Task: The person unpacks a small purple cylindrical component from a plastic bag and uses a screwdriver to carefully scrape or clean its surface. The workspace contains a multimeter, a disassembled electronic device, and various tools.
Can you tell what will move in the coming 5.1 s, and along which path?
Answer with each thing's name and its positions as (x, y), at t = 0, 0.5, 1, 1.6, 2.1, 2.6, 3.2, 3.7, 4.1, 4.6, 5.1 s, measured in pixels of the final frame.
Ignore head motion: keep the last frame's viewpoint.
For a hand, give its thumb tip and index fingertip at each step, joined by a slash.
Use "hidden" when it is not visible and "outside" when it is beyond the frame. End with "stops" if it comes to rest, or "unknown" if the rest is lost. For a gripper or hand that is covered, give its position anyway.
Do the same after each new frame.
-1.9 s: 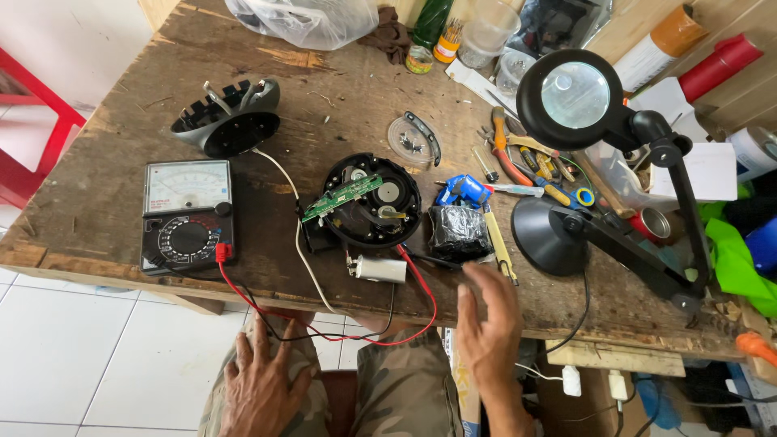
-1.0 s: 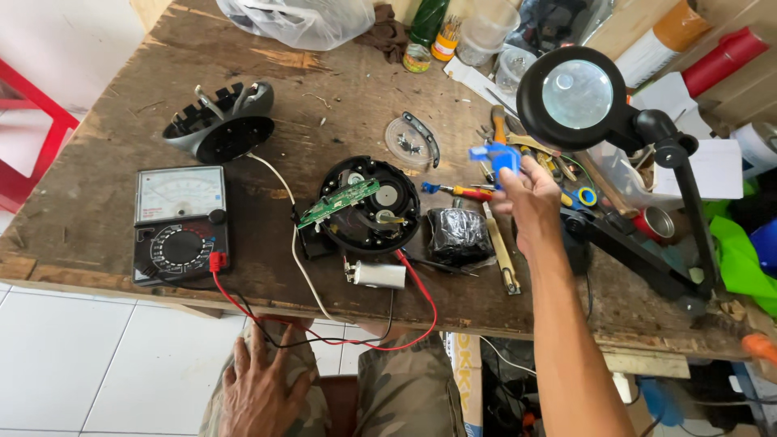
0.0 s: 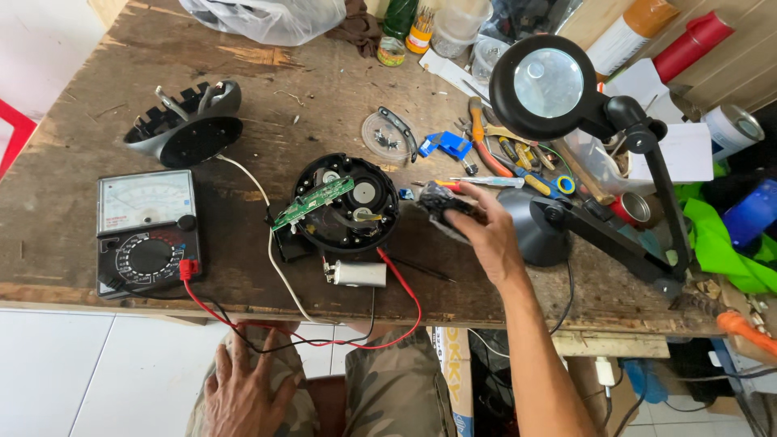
black plastic package of batteries: (447, 210) (436, 232) (374, 329) (347, 337) (357, 353) (363, 334) (367, 357) (373, 377) (364, 375) (361, 366) (346, 332)
left hand: (300, 382)/(272, 332) (299, 380)/(271, 331) (339, 359)/(324, 296) (363, 354)/(330, 291) (338, 325)/(361, 293) (340, 329)/(335, 276) (352, 342)/(362, 304) (355, 362)/(379, 328) (340, 368)/(344, 310) (342, 344)/(355, 320) (336, 319)/(328, 297)
right hand: (449, 213)/(455, 184) (441, 234)/(452, 210) (398, 337)/(392, 290) (377, 347)/(369, 302) (370, 338)/(368, 297) (388, 343)/(373, 311) (374, 322)/(374, 343) (387, 319)/(390, 347) (369, 318)/(362, 339) (372, 313)/(361, 317) (364, 341)/(370, 304)

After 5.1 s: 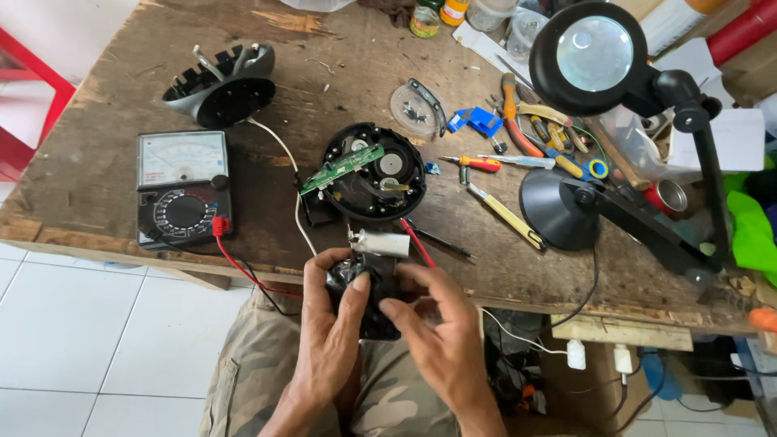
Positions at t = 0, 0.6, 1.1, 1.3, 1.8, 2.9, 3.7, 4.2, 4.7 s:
black plastic package of batteries: (368, 295) (378, 308) (378, 305) (377, 298) (382, 309) (375, 275) (370, 283) (387, 279) (391, 289)
left hand: (359, 281)/(352, 261) (369, 306)/(362, 270) (406, 317)/(374, 276) (385, 318)/(374, 275) (389, 327)/(388, 288) (368, 300)/(351, 267) (346, 294)/(339, 267) (399, 302)/(373, 270) (378, 293)/(381, 269)
right hand: (386, 304)/(392, 270) (411, 279)/(413, 261) (405, 292)/(407, 301) (407, 282)/(409, 285) (411, 272)/(391, 265) (405, 293)/(404, 287) (407, 314)/(412, 303) (416, 295)/(420, 282) (424, 284)/(425, 259)

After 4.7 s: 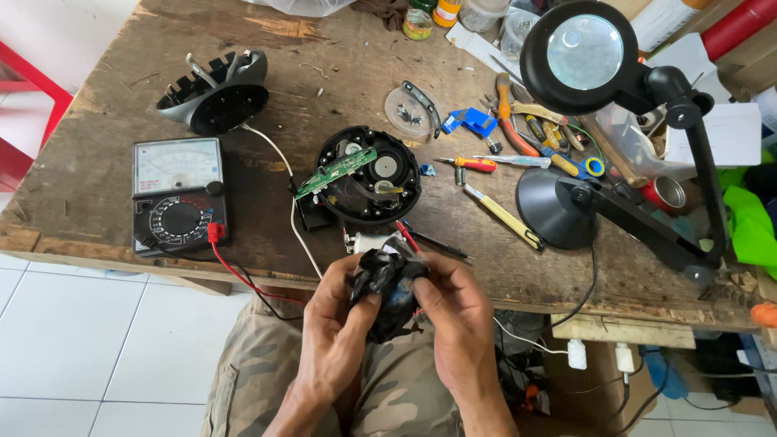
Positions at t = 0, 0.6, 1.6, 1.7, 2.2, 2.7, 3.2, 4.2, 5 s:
black plastic package of batteries: (386, 291) (385, 310) (396, 314) (395, 314) (389, 302) (383, 314) (396, 309) (411, 282) (412, 276)
yellow utility knife: (503, 216) (503, 216) (503, 216) (503, 216) (503, 216) (503, 216) (503, 216) (503, 216) (537, 241)
left hand: (373, 296)/(375, 271) (377, 291)/(391, 257) (396, 290)/(387, 241) (395, 287)/(388, 242) (392, 290)/(382, 266) (376, 272)/(372, 276) (425, 350)/(378, 267) (400, 303)/(412, 283) (426, 299)/(435, 288)
right hand: (418, 286)/(420, 261) (403, 289)/(403, 295) (422, 265)/(419, 266) (419, 267)/(416, 270) (412, 301)/(416, 297) (400, 311)/(403, 317) (434, 297)/(429, 296) (446, 286)/(440, 285) (534, 256)/(526, 240)

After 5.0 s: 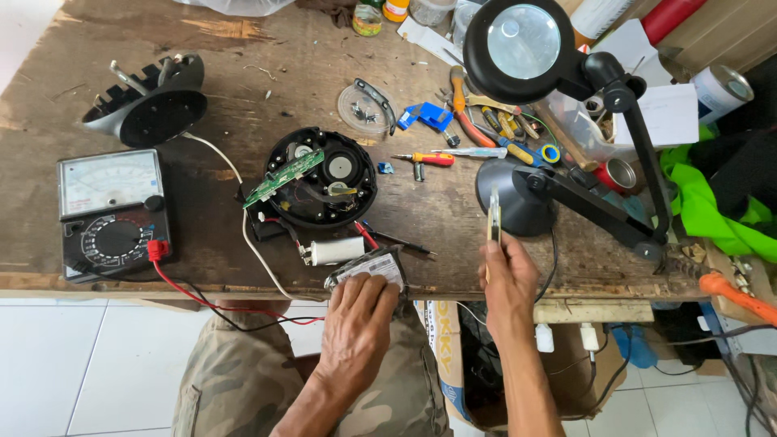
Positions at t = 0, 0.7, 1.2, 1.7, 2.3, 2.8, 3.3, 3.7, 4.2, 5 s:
black plastic package of batteries: (370, 277) (375, 278) (376, 278) (366, 282) (376, 282) (375, 283) (383, 292) (378, 292) (381, 298) (386, 304)
yellow utility knife: (493, 231) (457, 345) (419, 358) (526, 303) (423, 309) (428, 293) (451, 299) (419, 303) (414, 298) (437, 301)
left hand: (386, 299)/(394, 287) (370, 304)/(388, 291) (368, 302)/(387, 291) (346, 308)/(374, 294) (362, 298)/(380, 293) (359, 305)/(385, 299) (355, 307)/(381, 283) (365, 280)/(364, 283) (355, 283)/(361, 270) (394, 291)/(395, 265)
right hand: (492, 245)/(485, 230) (444, 361)/(421, 353) (416, 354)/(395, 363) (528, 299)/(507, 302) (417, 316)/(413, 306) (425, 300)/(427, 295) (421, 304)/(415, 291) (380, 312)/(390, 293) (378, 294)/(381, 291) (409, 289)/(411, 304)

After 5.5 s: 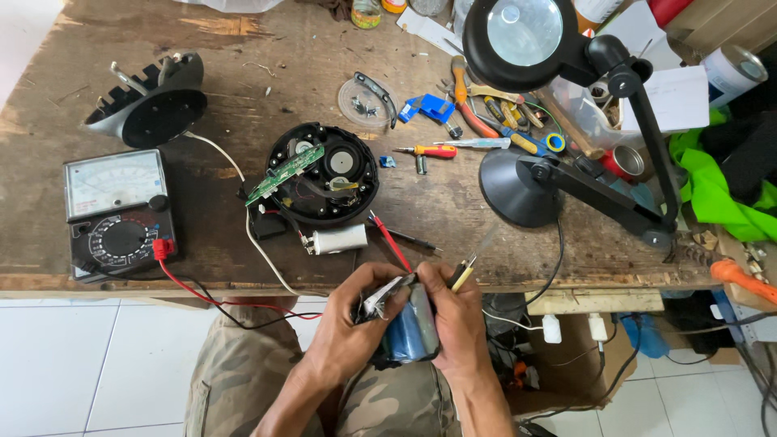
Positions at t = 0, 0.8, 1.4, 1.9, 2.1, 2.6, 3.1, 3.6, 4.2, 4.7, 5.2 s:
black plastic package of batteries: (398, 320) (375, 294) (389, 277) (406, 276) (403, 302) (379, 316) (367, 324) (377, 299) (370, 297) (383, 302) (373, 303)
yellow utility knife: (463, 274) (431, 291) (471, 257) (475, 266) (485, 264) (467, 300) (445, 314) (435, 314) (483, 287) (476, 290) (468, 293)
purple cylindrical battery: hidden (403, 267) (420, 241) (426, 256) (426, 263) (386, 257) (375, 269) (383, 254) (372, 255) (386, 260) (376, 258)
left hand: (406, 292)/(405, 286) (374, 263)/(368, 259) (396, 300)/(380, 240) (408, 292)/(371, 203) (416, 282)/(415, 264) (375, 272)/(394, 257) (360, 267)/(397, 274) (370, 254)/(367, 272) (359, 258)/(350, 272) (376, 264)/(360, 280) (363, 261)/(345, 284)
right hand: (425, 267)/(418, 289) (401, 291)/(439, 316) (436, 261)/(435, 274) (431, 280)/(425, 255) (438, 278)/(429, 256) (428, 316)/(426, 275) (404, 312)/(403, 302) (442, 315)/(426, 281) (496, 303)/(481, 267) (430, 314)/(410, 279) (464, 293)/(459, 262)

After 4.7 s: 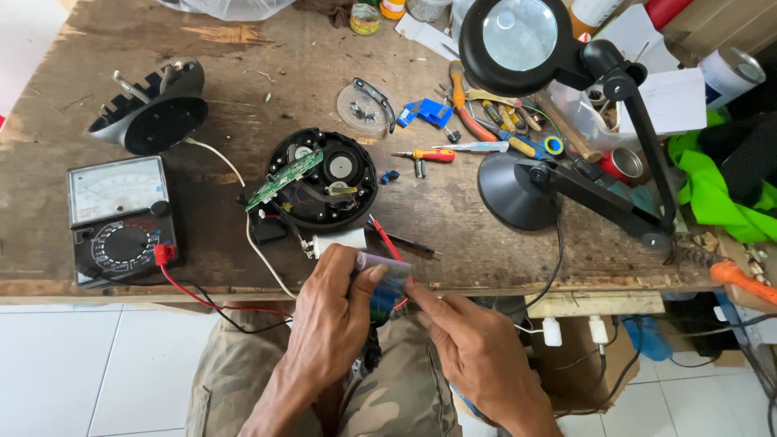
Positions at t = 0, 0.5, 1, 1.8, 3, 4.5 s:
black plastic package of batteries: (379, 306) (369, 308) (372, 335) (376, 338) (365, 339) (514, 223)
yellow utility knife: (473, 293) (465, 296) (455, 300) (470, 316) (467, 211) hidden
purple cylindrical battery: (382, 263) (372, 262) (393, 283) (403, 295) (436, 225) (435, 218)
left hand: (372, 268)/(356, 285) (359, 266)/(341, 288) (376, 270)/(382, 295) (383, 270)/(370, 304) (344, 277)/(359, 294) (359, 340)/(365, 318)
right hand: (426, 318)/(407, 283) (461, 296)/(456, 265) (411, 316)/(402, 285) (418, 317)/(414, 297) (480, 214)/(491, 185) (433, 228)/(443, 226)

